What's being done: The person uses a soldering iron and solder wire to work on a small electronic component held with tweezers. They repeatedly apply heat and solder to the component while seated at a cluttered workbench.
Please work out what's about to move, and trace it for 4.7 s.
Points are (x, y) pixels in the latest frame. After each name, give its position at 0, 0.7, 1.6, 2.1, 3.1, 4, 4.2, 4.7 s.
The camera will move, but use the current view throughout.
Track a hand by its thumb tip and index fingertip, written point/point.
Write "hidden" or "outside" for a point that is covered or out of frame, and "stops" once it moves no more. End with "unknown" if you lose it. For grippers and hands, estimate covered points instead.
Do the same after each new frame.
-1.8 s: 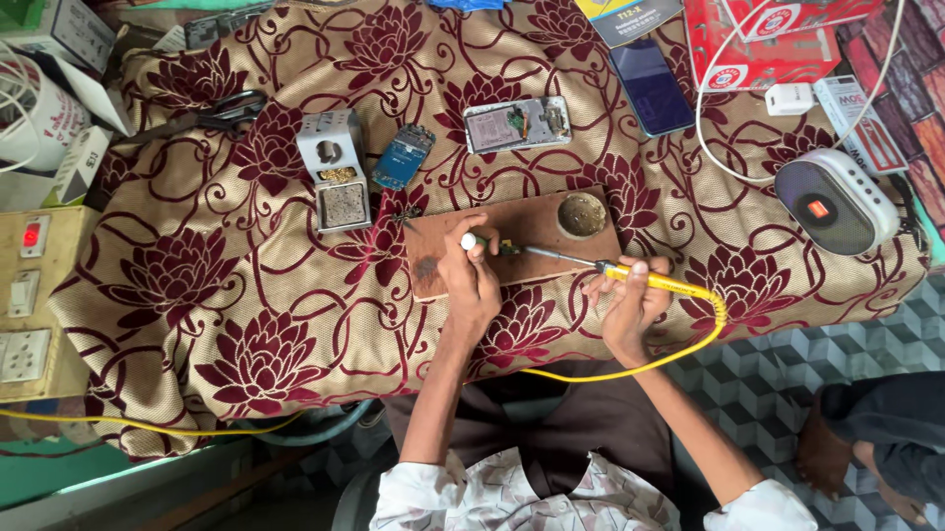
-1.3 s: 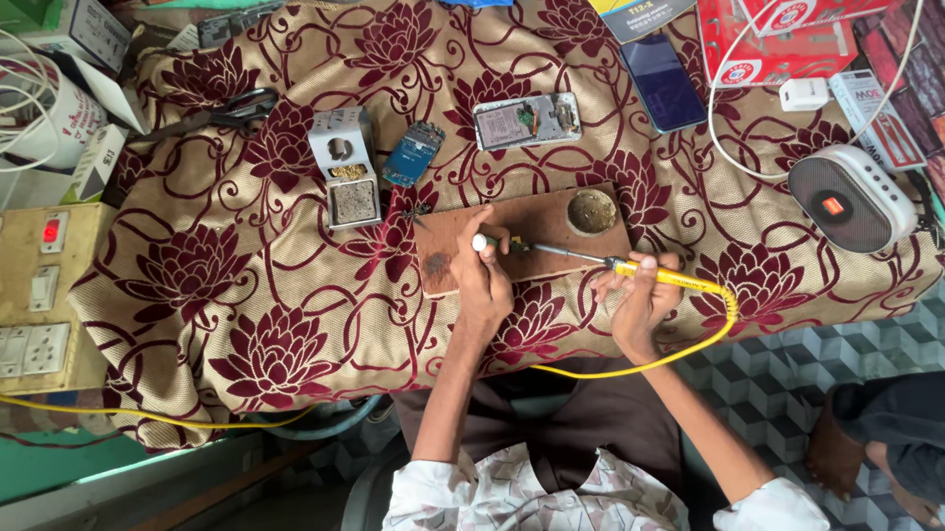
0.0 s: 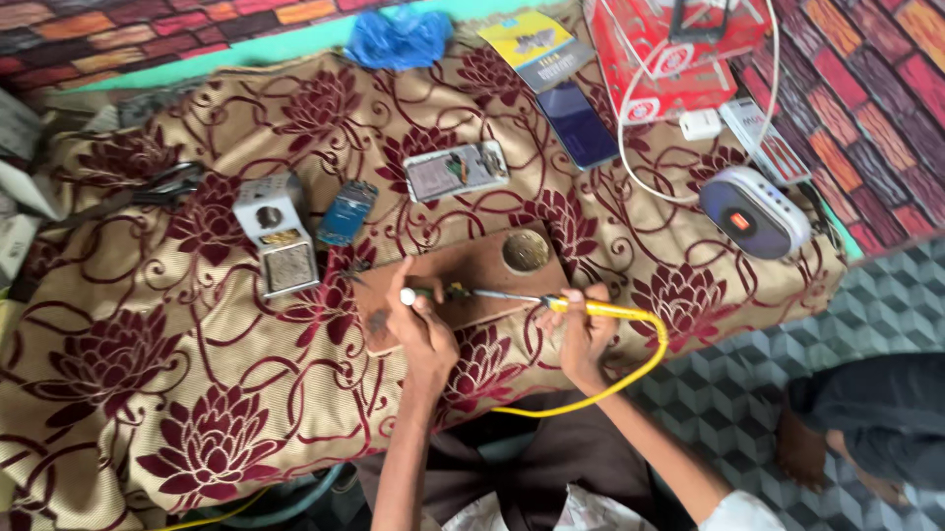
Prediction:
green screwdriver with white cap: (419, 294) (416, 291) (422, 294) (420, 297) (410, 303) (439, 275) (424, 280) (409, 302)
left hand: (420, 296)/(407, 257) (418, 292)/(405, 257) (422, 294)/(409, 260) (422, 296)/(409, 261) (406, 302)/(406, 276) (432, 276)/(438, 260) (420, 282)/(425, 264) (405, 306)/(405, 287)

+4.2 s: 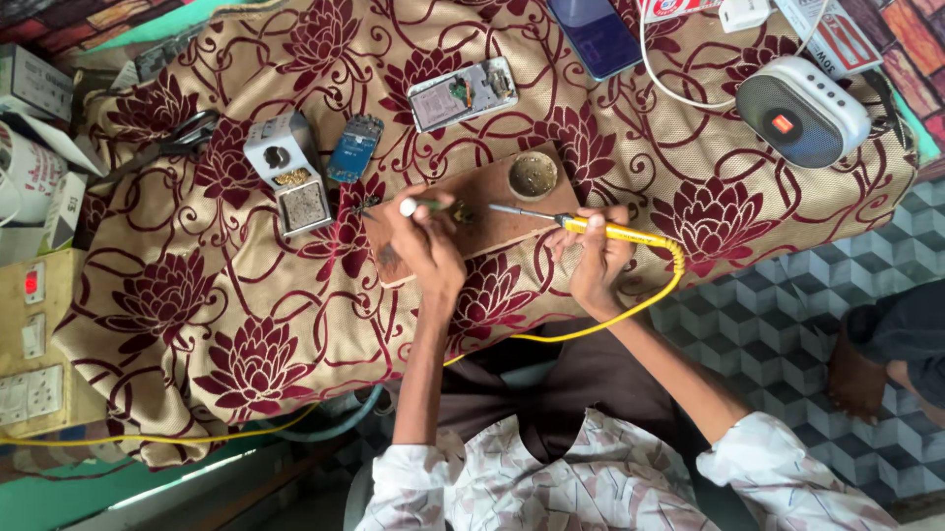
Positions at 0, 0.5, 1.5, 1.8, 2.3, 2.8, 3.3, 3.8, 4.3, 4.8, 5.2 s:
yellow soldering iron: (576, 224) (575, 226) (579, 228) (577, 229) (579, 230) (579, 230) (577, 232) (557, 243) (514, 214) (488, 201) (507, 184)
green screwdriver with white cap: (424, 205) (409, 229) (407, 227) (413, 228) (412, 227) (406, 228) stops
left hand: (418, 207)/(426, 188) (403, 232)/(407, 213) (400, 233)/(406, 211) (406, 229)/(413, 211) (407, 229)/(407, 203) (400, 228)/(402, 201) (397, 227)/(395, 199) (399, 228)/(397, 197) (399, 227)/(394, 195) (395, 230)/(385, 199) (399, 233)/(390, 208)
right hand: (595, 219)/(584, 217) (597, 221)/(585, 220) (604, 222)/(590, 219) (601, 220)/(587, 219) (602, 220)/(587, 224) (604, 220)/(588, 221) (594, 219)/(587, 224) (568, 233)/(572, 236) (510, 196)/(525, 221) (470, 192)/(484, 205) (495, 172)/(509, 184)

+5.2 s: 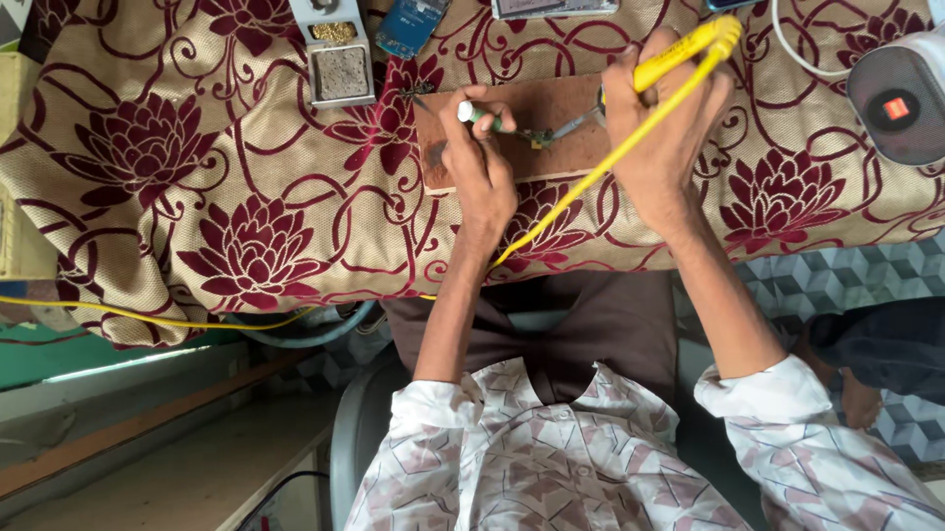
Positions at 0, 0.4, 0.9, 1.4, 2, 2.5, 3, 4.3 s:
yellow soldering iron: (635, 83) (689, 160) (666, 154) stops
right hand: (622, 65)/(640, 82) (737, 140)/(711, 153) (705, 137)/(680, 149) (703, 138)/(679, 149) (704, 137)/(680, 150) (701, 139)/(681, 147) (699, 141)/(684, 148) (711, 141)/(688, 149)

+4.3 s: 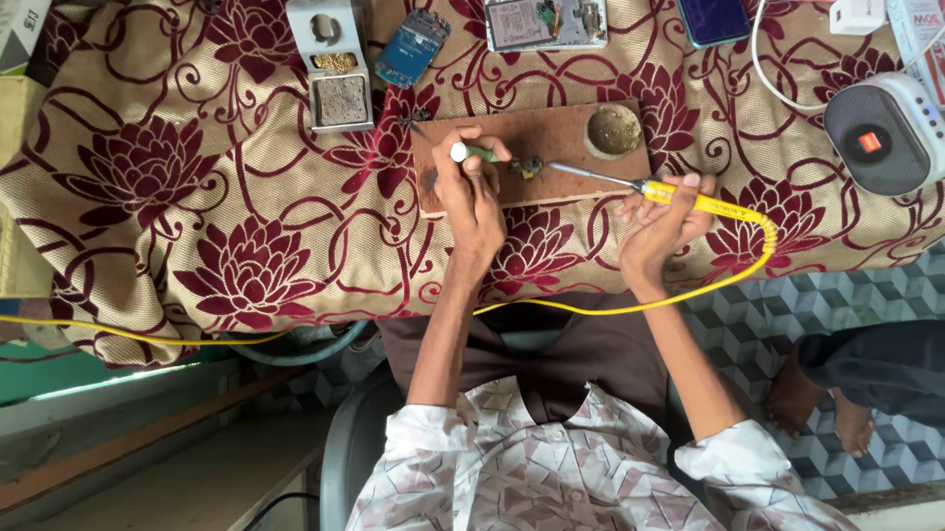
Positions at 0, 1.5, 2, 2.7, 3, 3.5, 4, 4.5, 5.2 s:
yellow soldering iron: (657, 192) (648, 191) (647, 188) (710, 158) (702, 163) (696, 161) (661, 177) (652, 184) (652, 177)
left hand: (468, 152)/(475, 131) (477, 152)/(473, 113) (479, 148)/(472, 107) (479, 142)/(473, 104) (479, 140)/(470, 102) (474, 139)/(466, 101) (478, 145)/(474, 105) stops
right hand: (696, 178)/(675, 184) (683, 178)/(664, 185) (681, 173)/(663, 182) (752, 150)/(716, 151) (742, 145)/(712, 154) (699, 170)/(704, 148) (683, 159)/(662, 174) (678, 174)/(656, 180) (675, 169)/(652, 178)

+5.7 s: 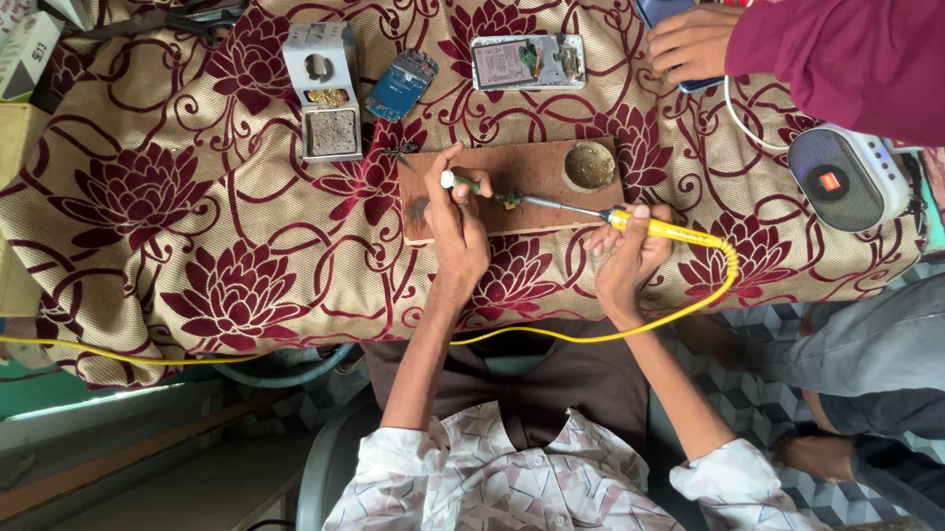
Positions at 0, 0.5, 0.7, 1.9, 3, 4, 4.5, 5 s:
green screwdriver with white cap: (462, 181) (460, 183) (459, 182) (458, 185) (457, 187) (437, 193) (441, 190) (466, 178)
left hand: (460, 184)/(455, 148) (456, 184)/(451, 146) (457, 186)/(450, 147) (456, 184)/(448, 149) (456, 189)/(449, 153) (429, 194)/(434, 166) (432, 188)/(436, 164) (456, 179)/(468, 162)

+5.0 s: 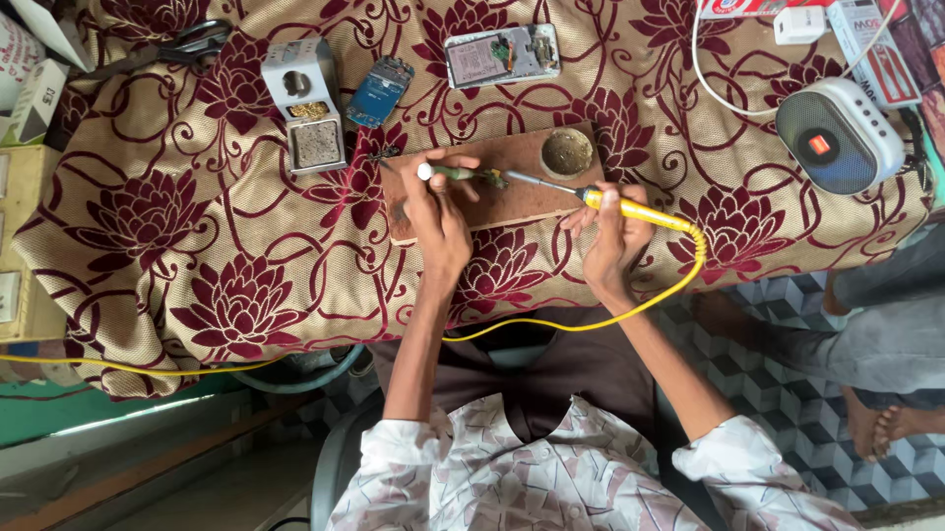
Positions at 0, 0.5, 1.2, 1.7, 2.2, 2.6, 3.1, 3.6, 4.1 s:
green screwdriver with white cap: (444, 171) (438, 175) (435, 179) (435, 176) (424, 180) (433, 178) stops
left hand: (434, 173)/(446, 155) (426, 177)/(435, 159) (423, 177)/(434, 157) (428, 177)/(420, 139) (414, 179)/(412, 147) (426, 178)/(429, 149) (426, 181)/(427, 151) (428, 176)/(424, 143) (426, 176)/(419, 143)

